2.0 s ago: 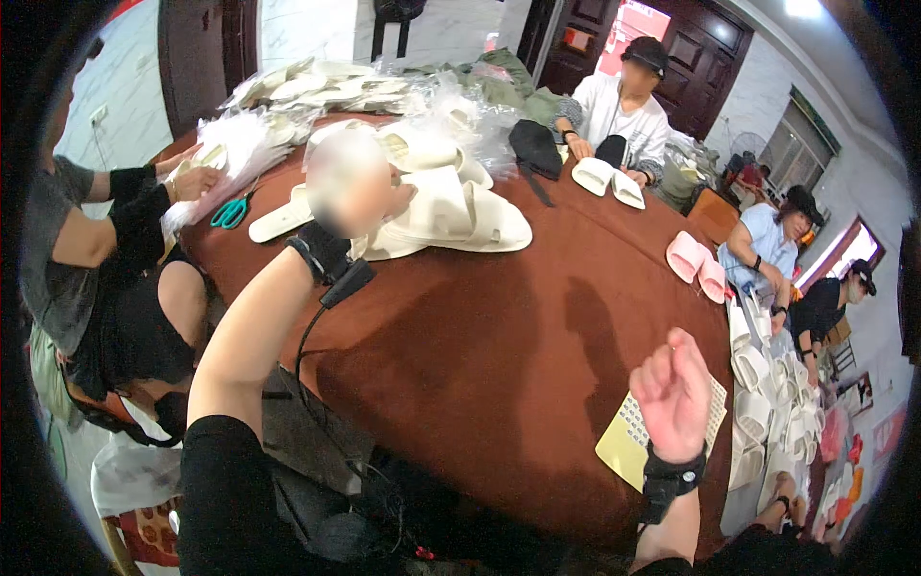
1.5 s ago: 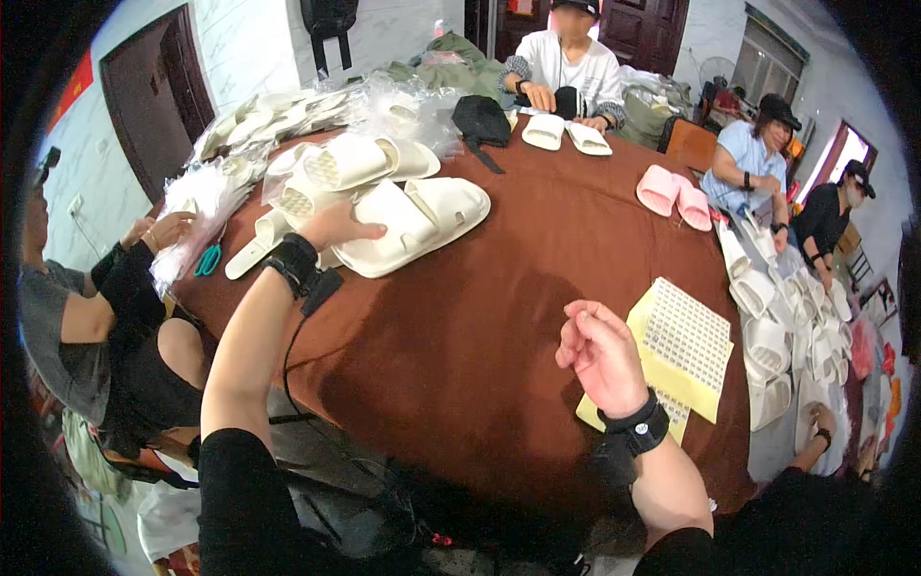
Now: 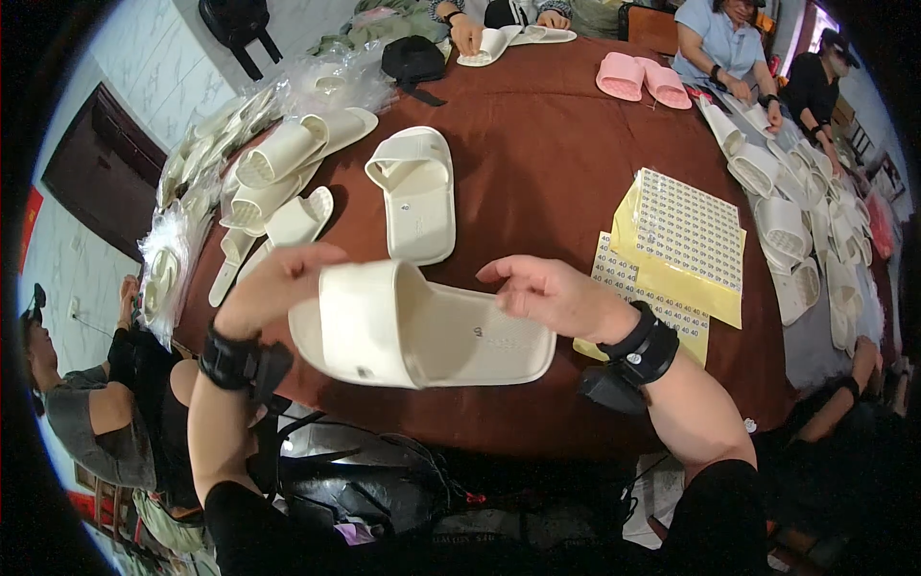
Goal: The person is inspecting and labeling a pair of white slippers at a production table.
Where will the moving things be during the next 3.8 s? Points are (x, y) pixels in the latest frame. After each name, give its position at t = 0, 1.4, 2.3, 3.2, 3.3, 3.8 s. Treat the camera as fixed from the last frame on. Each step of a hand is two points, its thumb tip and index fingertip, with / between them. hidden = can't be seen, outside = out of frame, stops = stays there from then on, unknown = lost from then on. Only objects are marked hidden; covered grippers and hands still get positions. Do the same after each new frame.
white slipper with strap cutouts: (420, 328) (432, 342) (435, 334) (421, 238) stops
white slipper with strap cutouts: (414, 194) (499, 222) (521, 289) (506, 264) stops
small round size 40 sticker: (404, 207) (500, 237) (523, 304) (491, 268) stops
left hand: (332, 278)/(344, 264) (447, 184)/(433, 183) (385, 304)/(383, 244) (444, 222)/(459, 194) (457, 232)/(472, 211) (468, 288)/(486, 233)
right hand: (496, 300)/(481, 281) (531, 245)/(524, 234) (545, 245)/(542, 208) (535, 252)/(525, 225) (525, 260)/(515, 234) (510, 272)/(499, 250)

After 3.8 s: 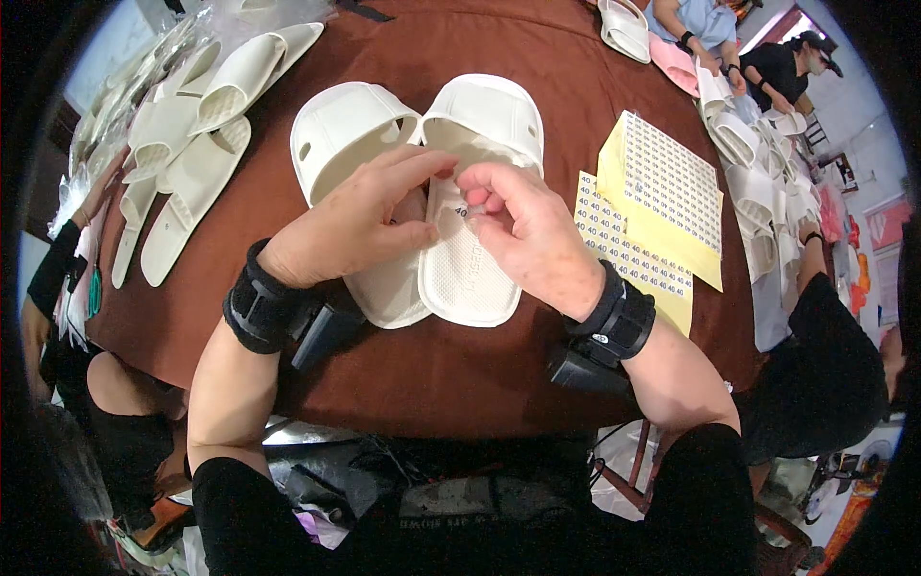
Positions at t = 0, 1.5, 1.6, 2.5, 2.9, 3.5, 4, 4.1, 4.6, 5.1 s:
small round size 40 sticker: (462, 210) (469, 215) (469, 215) (585, 195) (570, 244) (575, 255) (578, 263) stops
left hand: (428, 234)/(453, 164) (440, 241)/(467, 164) (440, 241)/(466, 164) (436, 244)/(460, 202) stops
right hand: (481, 215)/(469, 186) (483, 206)/(473, 188) (483, 205)/(473, 187) (595, 183)/(586, 153) (577, 229)/(567, 223) (577, 251)/(576, 247) (583, 243)/(589, 238) (587, 240)/(595, 235) (587, 251)/(598, 238) (610, 229)/(614, 223)

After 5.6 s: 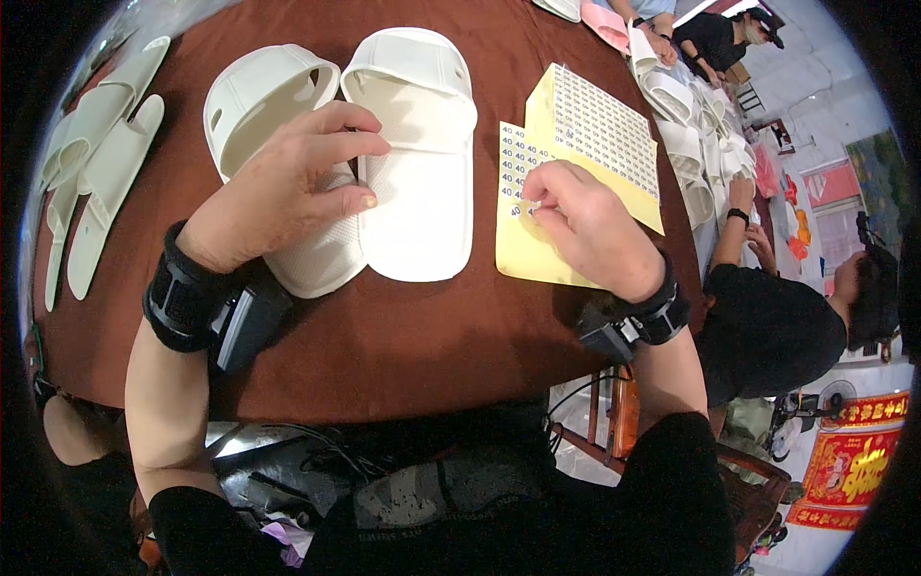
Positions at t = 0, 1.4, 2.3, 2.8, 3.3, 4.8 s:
small round size 40 sticker: (532, 212) hidden (532, 214) (533, 212) (533, 214) (437, 165)
right hand: (544, 211)/(538, 197) (548, 210)/(536, 196) (548, 214)/(536, 196) (545, 212)/(536, 197) (543, 217)/(539, 200) (471, 147)/(441, 136)

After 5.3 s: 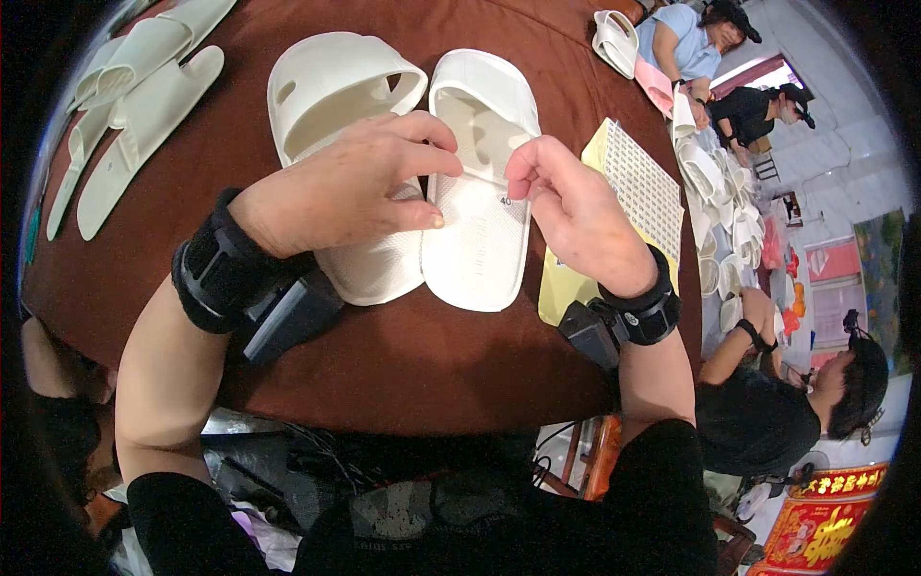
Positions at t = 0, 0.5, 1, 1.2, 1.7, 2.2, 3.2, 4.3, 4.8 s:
white slipper with strap cutouts: (348, 130) (348, 130) (348, 130) (348, 130) (363, 163) (360, 158) (356, 140) (339, 134) (336, 114)
white slipper with strap cutouts: (479, 180) (479, 180) (479, 180) (479, 180) (479, 180) (481, 173) (460, 131) (385, 116) (405, 116)
small round size 40 sticker: (505, 200) (506, 201) (509, 199) (509, 199) (509, 199) (499, 198) (423, 150) hidden hidden
left hand: (419, 214)/(451, 170) (417, 217)/(448, 170) (423, 215)/(456, 171) (413, 133)/(430, 106) (351, 83)/(328, 41) (340, 104)/(336, 54) (332, 88)/(300, 46) (341, 70)/(318, 53) (310, 44)/(303, 40)
right hand: (534, 190)/(518, 176) (541, 196)/(526, 184) (541, 190)/(529, 183) (543, 181)/(533, 178) (598, 154)/(592, 111) (488, 114)/(498, 64) (534, 118)/(555, 99) (454, 115)/(436, 88) (470, 107)/(468, 79)

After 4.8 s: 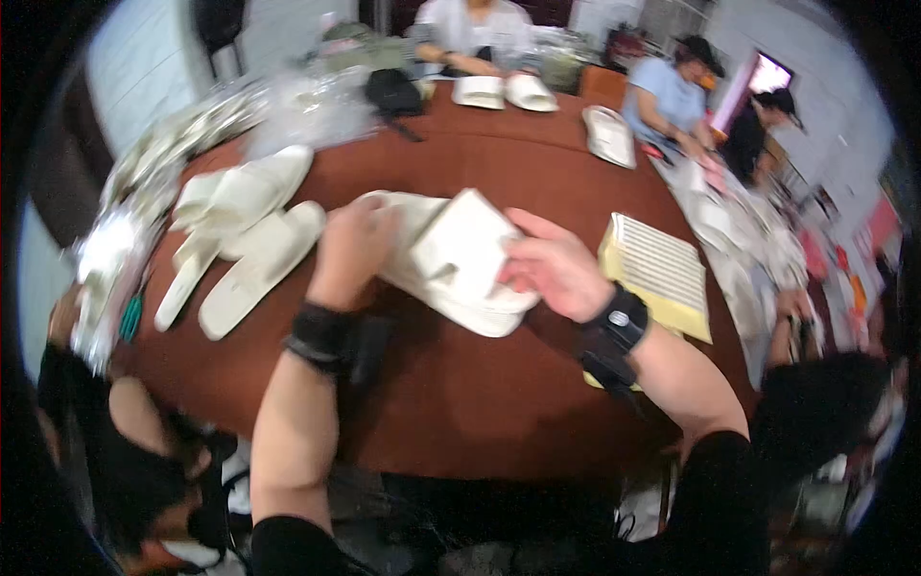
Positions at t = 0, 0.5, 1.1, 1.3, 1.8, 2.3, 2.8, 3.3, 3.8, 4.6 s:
white slipper with strap cutouts: (417, 259) (595, 179) (697, 215) stops
white slipper with strap cutouts: (468, 256) (633, 193) (711, 226) stops
white slipper with ridged footbed: (237, 199) (237, 199) (237, 199) (237, 199) (240, 199) (275, 134) (426, 298) (402, 298) (392, 307) (430, 325)
white slipper with ridged footbed: (283, 170) (283, 170) (283, 170) (283, 170) (285, 171) (348, 102) (523, 289) (523, 292) (519, 287) (590, 298)
left hand: (390, 208)/(381, 203) (376, 204)/(371, 192) (298, 173)/(279, 163) (218, 198)/(198, 201) (223, 222)/(227, 223) (224, 179)/(234, 168) (349, 302)/(363, 289) (325, 301)/(339, 277) (303, 312)/(315, 279) (303, 192)/(323, 192)
right hand: (510, 245)/(506, 219) (684, 198)/(679, 194) (738, 224)/(729, 210) (729, 243)/(721, 225) (718, 273)/(711, 258) (710, 288)/(702, 271) (706, 300)/(696, 282) (610, 296)/(601, 268) (593, 272)/(579, 273) (669, 191)/(648, 181)

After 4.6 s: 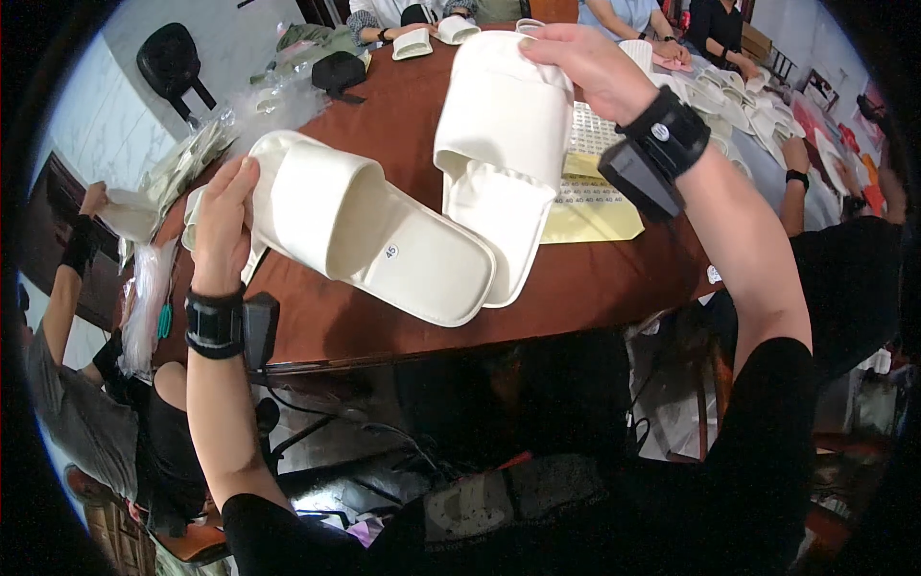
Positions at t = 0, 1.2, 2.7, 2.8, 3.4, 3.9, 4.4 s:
white slipper with ridged footbed: (501, 166) (458, 199) stops
small round size 40 sticker: (527, 205) (527, 205) (495, 196) (476, 201) (461, 206) stops
left hand: (249, 157)/(265, 154) (409, 169)/(423, 155) (405, 190)/(417, 170) stops
right hand: (517, 47)/(508, 49) (532, 165)/(518, 161) (519, 185)/(500, 174) (505, 193)/(482, 185) (480, 196)/(466, 190) (476, 197)/(465, 189) (475, 203)/(464, 192)

